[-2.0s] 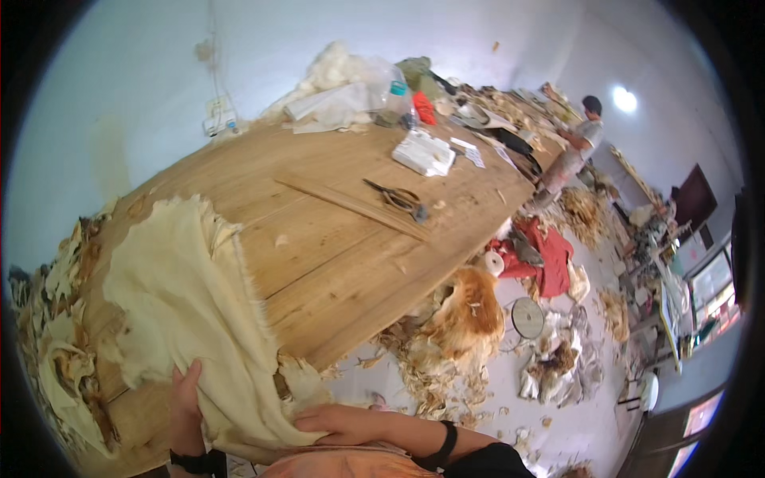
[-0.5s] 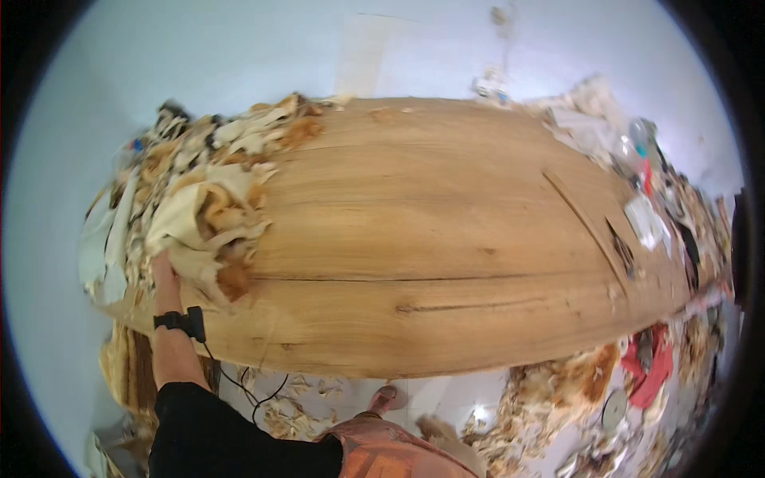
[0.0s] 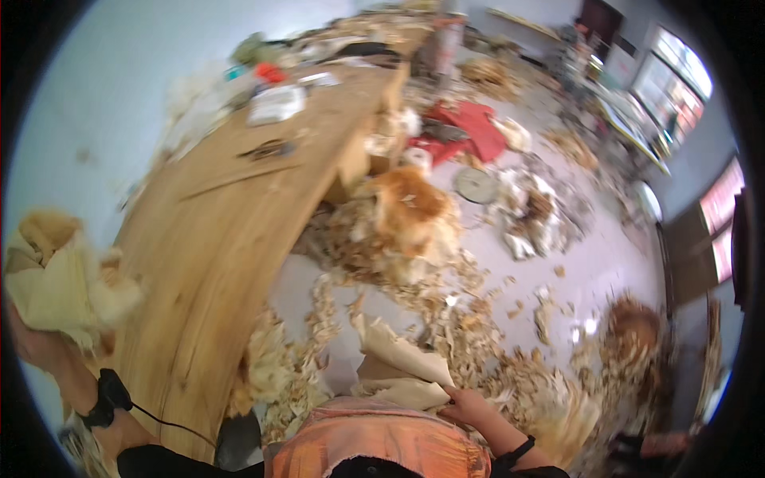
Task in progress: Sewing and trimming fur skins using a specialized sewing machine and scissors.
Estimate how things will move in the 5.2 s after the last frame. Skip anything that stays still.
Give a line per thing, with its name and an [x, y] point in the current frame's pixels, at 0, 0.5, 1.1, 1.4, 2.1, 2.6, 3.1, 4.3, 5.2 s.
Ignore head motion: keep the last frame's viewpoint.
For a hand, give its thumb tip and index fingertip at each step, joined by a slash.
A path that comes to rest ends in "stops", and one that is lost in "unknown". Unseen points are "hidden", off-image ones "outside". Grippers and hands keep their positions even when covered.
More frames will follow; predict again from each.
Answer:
cream fur pelt with pale fur: [404, 370] [561, 369] [579, 346] [586, 352] [633, 304] [640, 266] [659, 220] [660, 164] [652, 148]
cream pelt with orange-brown fur: [66, 281] [393, 144] [544, 131] [594, 134] [615, 165] [636, 148] [643, 135] [620, 120] [618, 122]
left hand: [32, 306]/[21, 292] [315, 59]/[303, 45] [524, 78]/[523, 78] [581, 99]/[581, 99] [600, 130]/[600, 129] [625, 134]/[624, 133] [630, 112]/[629, 111] [618, 123]/[617, 120] [647, 148]/[644, 147]
right hand: [441, 412]/[444, 391] [522, 382]/[531, 375] [578, 360]/[580, 359] [578, 363]/[579, 367] [636, 316]/[637, 318] [647, 276]/[647, 281] [663, 224]/[663, 227] [665, 167]/[665, 168] [657, 149]/[656, 150]

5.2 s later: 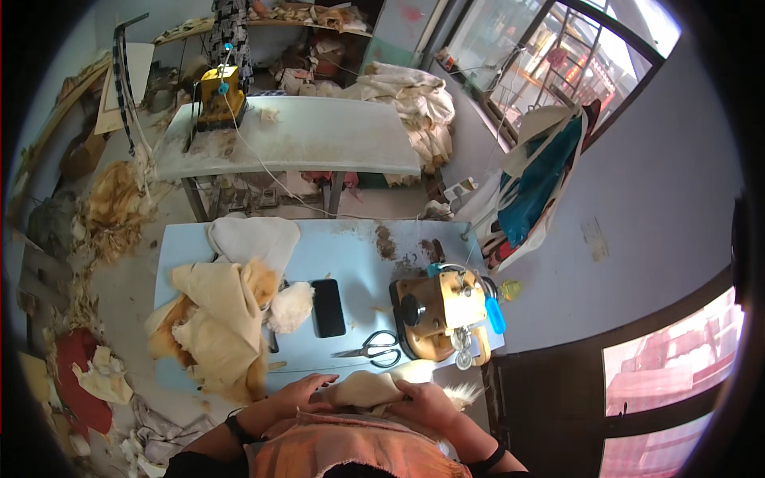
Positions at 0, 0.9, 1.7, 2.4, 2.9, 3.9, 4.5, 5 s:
cream fur pelt with pale fur: [371, 390] [414, 375] [414, 403] [408, 415] [390, 407] [386, 415] [386, 420] [409, 419]
small slim trimming knife: [275, 366] [275, 366] [275, 366] [275, 366] [275, 366] [317, 388] [439, 409] [435, 395]
left hand: [332, 409]/[336, 377] [385, 390]/[384, 364] [413, 420]/[403, 393] [380, 414]/[359, 393] [334, 383]/[330, 379] [286, 355]/[268, 348] [422, 386]/[431, 385] [400, 429]/[392, 414]
right hand: [390, 409]/[395, 391] [487, 338]/[479, 349] [465, 388]/[472, 364] [463, 384]/[458, 373] [437, 393]/[434, 378] [432, 406]/[428, 398] [430, 417]/[432, 405] [428, 396]/[425, 390]

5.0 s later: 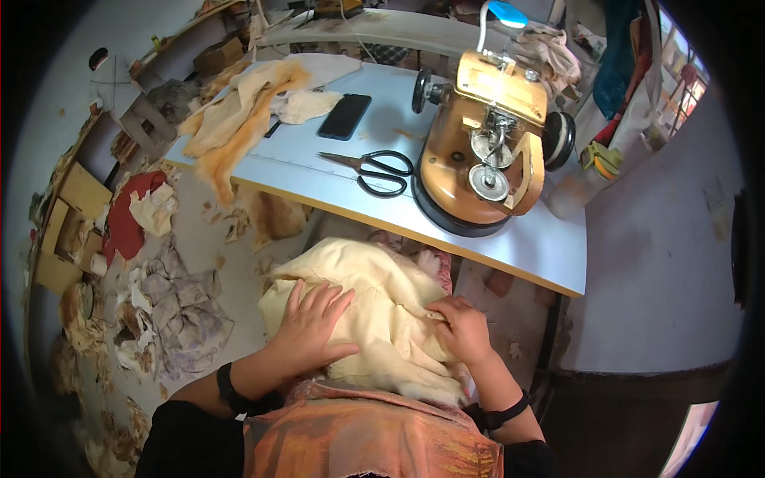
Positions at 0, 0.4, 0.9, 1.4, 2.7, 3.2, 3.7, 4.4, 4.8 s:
cream fur pelt with pale fur: [368, 317] [358, 313] [354, 310] [338, 313] [362, 306] [374, 299] [423, 232] [433, 202] [433, 199]
small slim trimming knife: [438, 315] [456, 326] [436, 314] [447, 329] [436, 336] [450, 298] hidden hidden hidden
left hand: [350, 334]/[350, 293] [296, 282]/[299, 273] [328, 344]/[321, 318] [250, 265]/[269, 261] [363, 320]/[366, 309] [389, 271]/[393, 263] [444, 198]/[449, 186] [452, 183]/[460, 168] [448, 173]/[455, 159]
right hand: [431, 320]/[431, 307] [440, 327]/[449, 320] [433, 317]/[431, 301] [448, 333]/[449, 319] [440, 344]/[439, 332] [437, 312]/[439, 289] [491, 231]/[492, 217] [502, 212]/[504, 195] [503, 199]/[501, 191]

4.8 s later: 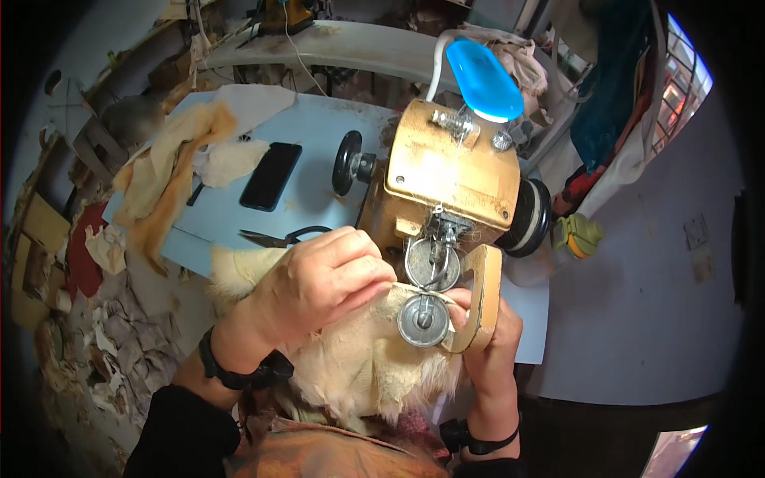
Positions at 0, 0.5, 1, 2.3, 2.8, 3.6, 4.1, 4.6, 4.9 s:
cream fur pelt with pale fur: [353, 353] [354, 353] [367, 352] [376, 362] [373, 366] [365, 362] [339, 396] [339, 433] outside
small slim trimming knife: hidden hidden [502, 329] hidden [544, 255] [477, 370] [428, 427] [439, 439] outside
left hand: [380, 286]/[389, 276] [382, 287]/[388, 276] [371, 291]/[372, 277] [393, 302]/[393, 281] [392, 302]/[394, 279] [373, 303]/[375, 279] [331, 378]/[331, 370] [298, 411]/[305, 391] outside/[313, 462]
right hand: [450, 304]/[448, 295] [448, 309]/[451, 297] [486, 325]/[482, 312] [535, 244]/[537, 250] [535, 239]/[538, 245] [472, 332]/[481, 328] [389, 432]/[405, 416] [406, 439]/[411, 427] outside

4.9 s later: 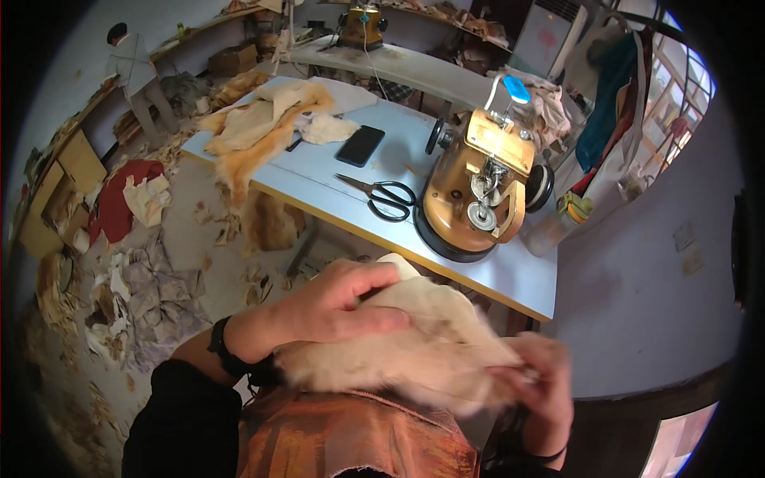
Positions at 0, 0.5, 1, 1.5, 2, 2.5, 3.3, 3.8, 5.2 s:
cream fur pelt with pale fur: [400, 353] [494, 413] [376, 337] [395, 327] [391, 335] [398, 327] [428, 274] [433, 246] [432, 246]
small slim trimming knife: [528, 374] [637, 385] [468, 353] [485, 365] [474, 381] [484, 381] hidden hidden hidden
left hand: [402, 328]/[402, 307] [431, 380]/[459, 350] [343, 262]/[351, 260] [385, 341]/[383, 331] [378, 339]/[380, 329] [390, 346]/[400, 333] [449, 233]/[452, 223] [461, 215]/[465, 205] [449, 209]/[454, 195]
right hand: [489, 375]/[493, 352] [609, 355]/[614, 330] [441, 356]/[445, 337] [448, 368]/[449, 349] [440, 380]/[443, 358] [452, 377]/[454, 356] [473, 271]/[475, 260] [488, 249]/[492, 237] [494, 243]/[495, 237]

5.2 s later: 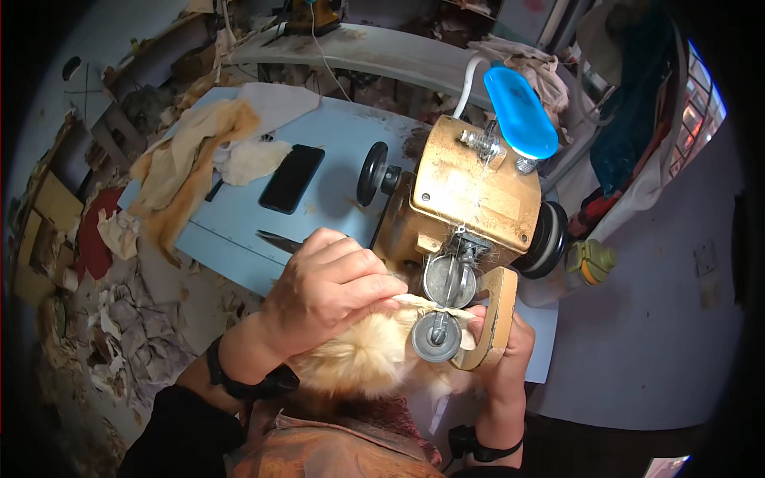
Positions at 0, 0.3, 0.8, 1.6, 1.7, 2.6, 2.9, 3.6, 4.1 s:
cream fur pelt with pale fur: [371, 353] [375, 352] [386, 355] [393, 359] [394, 361] [398, 354] [394, 359] [398, 360] [370, 394]
small slim trimming knife: hidden [515, 344] [534, 352] [530, 350] [523, 343] [579, 252] hidden hidden hidden
left hand: [390, 305]/[397, 286] [404, 308]/[414, 291] [395, 310]/[397, 296] [413, 311]/[418, 289] [417, 312]/[417, 293] [411, 306]/[413, 292] [409, 306]/[413, 292] [412, 305]/[417, 291] [378, 372]/[376, 360]
right hand: [466, 323]/[469, 315] [486, 329]/[489, 317] [503, 330]/[509, 325] [502, 332]/[505, 329] [502, 329]/[503, 326] [563, 245]/[566, 252] [557, 240]/[556, 253] [554, 251]/[551, 268] [401, 416]/[403, 403]

